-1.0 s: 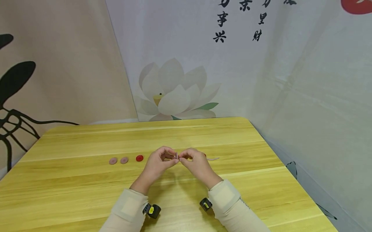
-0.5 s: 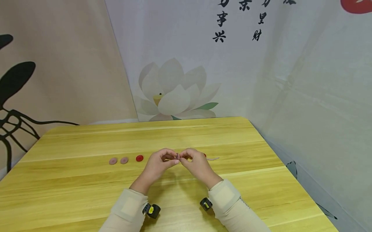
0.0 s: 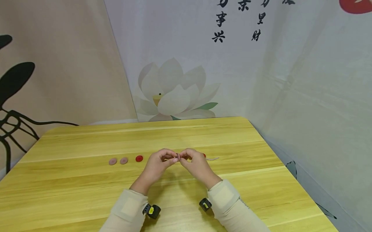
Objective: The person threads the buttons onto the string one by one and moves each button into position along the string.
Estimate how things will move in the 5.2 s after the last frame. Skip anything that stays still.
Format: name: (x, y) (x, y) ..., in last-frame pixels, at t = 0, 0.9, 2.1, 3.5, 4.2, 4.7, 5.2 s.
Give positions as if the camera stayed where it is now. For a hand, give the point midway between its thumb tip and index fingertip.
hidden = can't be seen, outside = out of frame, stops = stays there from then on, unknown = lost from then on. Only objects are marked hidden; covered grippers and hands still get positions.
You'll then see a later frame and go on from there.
pink button: (178, 157) (176, 158) (177, 158) (188, 156) (193, 155) (194, 157) (194, 158)
left hand: (174, 158) (172, 157) (168, 155) (164, 154) (162, 153) stops
right hand: (175, 158) (172, 157) (172, 159) (182, 156) (188, 155) (189, 157) (189, 161)

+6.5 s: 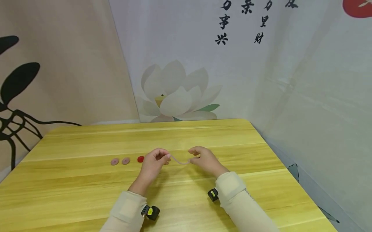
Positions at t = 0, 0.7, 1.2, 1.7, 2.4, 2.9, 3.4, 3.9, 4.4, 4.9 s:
thin pink string: (185, 164) (183, 164) (178, 160) (177, 161) (182, 161) (183, 160) (189, 169) stops
left hand: (167, 155) (173, 157) (174, 158) (173, 159) (155, 151) (135, 146) (121, 144) (114, 148) (113, 153) (113, 158)
right hand: (185, 155) (178, 157) (173, 161) (172, 161) (177, 160) (178, 160) (178, 160) stops

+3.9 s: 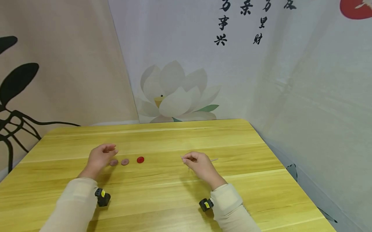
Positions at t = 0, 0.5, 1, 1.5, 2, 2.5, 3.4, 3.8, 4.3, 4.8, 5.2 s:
pink button: (114, 162) (114, 162) (114, 162) (114, 163) (115, 163) (115, 163) (116, 151) (130, 146) (148, 148) (167, 152) (173, 156)
left hand: (113, 148) (112, 153) (112, 158) (113, 160) (113, 160) (113, 161) (115, 150) (129, 144) (145, 146) (164, 151) (170, 156)

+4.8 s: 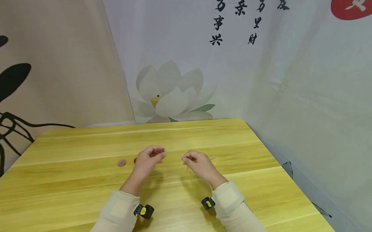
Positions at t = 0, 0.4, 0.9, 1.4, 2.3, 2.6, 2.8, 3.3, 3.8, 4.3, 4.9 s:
pink button: (164, 152) (169, 156) (173, 158) (176, 159) (177, 161) stops
thin pink string: (187, 169) (187, 169) (187, 170) (181, 164) (180, 165) (180, 166) (180, 166) (180, 165) stops
left hand: (161, 151) (167, 156) (171, 158) (173, 160) (175, 161) stops

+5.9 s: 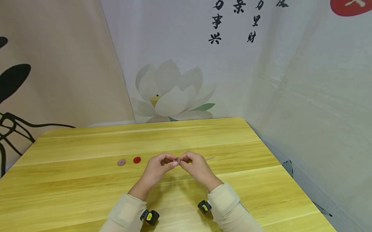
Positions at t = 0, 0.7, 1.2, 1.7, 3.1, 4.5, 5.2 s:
pink button: (178, 161) (177, 161) (175, 161) (175, 161) (178, 159) (185, 157) (186, 157)
thin pink string: (181, 162) (181, 162) (184, 163) (183, 164) (173, 159) (177, 155) (178, 155)
left hand: (174, 161) (172, 160) (171, 158) (170, 158) (168, 157) (165, 156) (164, 155)
right hand: (174, 161) (173, 161) (171, 161) (170, 160) (173, 159) (179, 155) (181, 157)

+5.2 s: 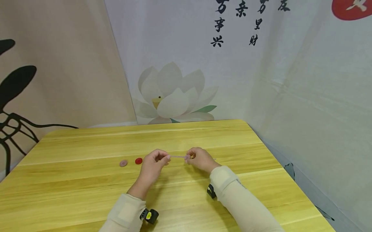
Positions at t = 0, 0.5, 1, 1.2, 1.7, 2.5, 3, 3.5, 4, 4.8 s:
thin pink string: (180, 157) (180, 158) (180, 159) (180, 159) (180, 161) (180, 162) (180, 162) (174, 161) (173, 161) (176, 160)
left hand: (166, 156) (166, 156) (166, 156) (167, 157) (167, 157) (167, 158) (168, 158) (168, 159) (168, 159) (152, 149)
right hand: (182, 158) (183, 161) (183, 164) (184, 164) (182, 161) (174, 161) (170, 160) (167, 161) (169, 162) (172, 161)

